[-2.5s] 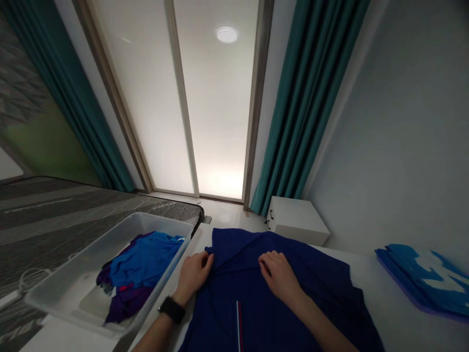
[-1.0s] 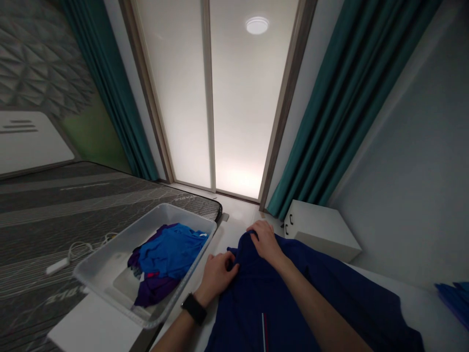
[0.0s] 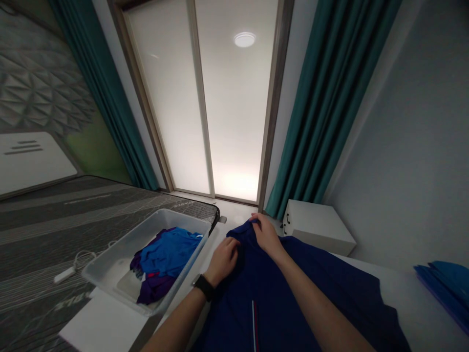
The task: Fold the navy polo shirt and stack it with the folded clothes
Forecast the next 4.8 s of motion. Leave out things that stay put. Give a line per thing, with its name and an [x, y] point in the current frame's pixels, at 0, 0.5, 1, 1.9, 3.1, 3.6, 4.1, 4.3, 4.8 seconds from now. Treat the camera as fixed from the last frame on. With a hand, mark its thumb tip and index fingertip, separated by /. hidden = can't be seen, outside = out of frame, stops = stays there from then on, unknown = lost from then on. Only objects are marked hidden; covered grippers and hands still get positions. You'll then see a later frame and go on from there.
navy polo shirt: [292, 301] [290, 300] [293, 302] [293, 312] [305, 312] [305, 312] [295, 294] [297, 295] [313, 310]
left hand: [235, 249]/[242, 245] [239, 250]/[243, 239] [232, 231]/[236, 239] [232, 261]/[234, 262] [265, 265]/[267, 267] [343, 294]/[350, 286] [337, 292]/[346, 288] [336, 291]/[345, 288] [329, 280]/[337, 262]
right hand: [256, 223]/[250, 222] [251, 215]/[246, 214] [245, 242]/[242, 243] [253, 273]/[243, 270] [296, 282]/[285, 280] [365, 287]/[355, 284] [368, 270]/[369, 272] [364, 270]/[361, 267] [371, 291]/[363, 287]

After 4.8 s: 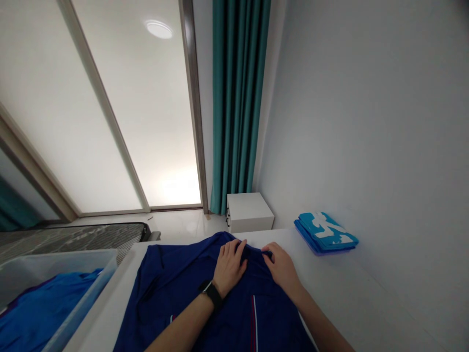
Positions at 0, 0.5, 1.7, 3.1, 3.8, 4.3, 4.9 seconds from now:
navy polo shirt: [214, 297] [213, 302] [216, 298] [214, 310] [208, 300] [208, 285] [208, 290]
left hand: [243, 258]/[246, 241] [224, 242]/[226, 238] [265, 260]/[262, 242] [138, 298]/[135, 298] [147, 229]/[145, 231] [144, 215]/[136, 217] [149, 221]/[144, 221]
right hand: [266, 254]/[262, 253] [271, 240]/[270, 238] [272, 224]/[272, 222] [283, 266]/[282, 262] [269, 223]/[272, 221] [273, 204]/[277, 206] [272, 217]/[276, 218]

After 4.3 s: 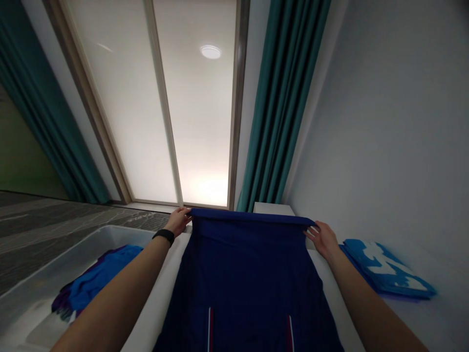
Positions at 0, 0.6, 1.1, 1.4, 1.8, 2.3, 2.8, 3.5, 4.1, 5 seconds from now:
navy polo shirt: [250, 288] [250, 293] [250, 313] [249, 313] [249, 311] [250, 303] [251, 299] [248, 302] [251, 303] [255, 294]
right hand: [314, 221]/[319, 224] [313, 235]/[317, 237] [327, 279]/[325, 273] [324, 278]/[325, 274] [325, 280]/[325, 279] [324, 281]/[324, 279] [324, 282]/[322, 281] [316, 269]/[314, 270] [326, 290]/[320, 287] [330, 291]/[325, 290]

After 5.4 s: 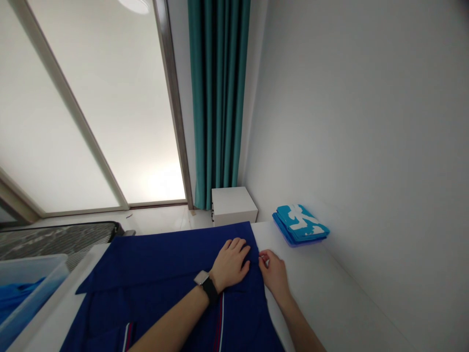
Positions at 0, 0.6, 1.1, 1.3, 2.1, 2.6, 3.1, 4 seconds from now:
navy polo shirt: [180, 293] [180, 293] [174, 306] [174, 306] [174, 306] [174, 306] [174, 306] [178, 304]
left hand: [249, 261]/[250, 251] [245, 261]/[248, 245] [220, 265]/[221, 265] [217, 262]/[217, 266] [203, 280]/[213, 261] [200, 284]/[209, 263] [166, 290]/[179, 268] [82, 303]/[96, 286]
right hand: [262, 258]/[259, 257] [263, 259]/[260, 260] [245, 265]/[241, 251] [244, 268]/[239, 254] [252, 271]/[242, 262] [239, 268]/[231, 258] [204, 277]/[200, 263] [190, 275]/[179, 269]

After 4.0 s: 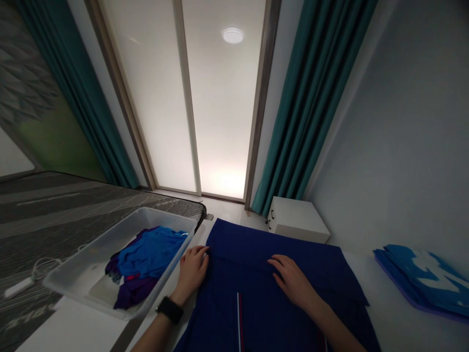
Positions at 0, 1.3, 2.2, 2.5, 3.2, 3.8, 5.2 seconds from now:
left hand: [205, 256]/[209, 248] [202, 256]/[207, 249] [251, 253]/[254, 238] [253, 247]/[254, 234] [250, 245]/[251, 232] [250, 245]/[251, 232] [246, 242]/[244, 228]
right hand: [278, 273]/[268, 263] [282, 271]/[277, 275] [303, 258]/[302, 245] [309, 255]/[309, 243] [311, 257]/[309, 243] [320, 263]/[315, 248] [293, 253]/[296, 241]

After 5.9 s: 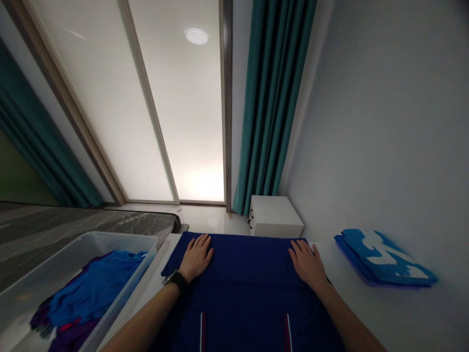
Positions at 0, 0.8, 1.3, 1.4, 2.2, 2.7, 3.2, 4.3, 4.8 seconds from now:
navy polo shirt: [245, 301] [245, 291] [245, 296] [245, 299] outside outside outside outside outside
left hand: [211, 248]/[212, 237] [206, 237]/[207, 235] [185, 235]/[187, 236] [181, 237]/[183, 238] [140, 298]/[145, 292] [135, 341]/[141, 335] [137, 342]/[142, 331] [179, 338]/[190, 310] [217, 309]/[219, 279]
right hand: [291, 251]/[291, 242] [282, 241]/[282, 239] [302, 242]/[300, 240] [306, 245]/[304, 243] [360, 310]/[351, 303] [367, 349]/[359, 349] [355, 348]/[346, 338] [316, 330]/[306, 304] [265, 303]/[265, 277]

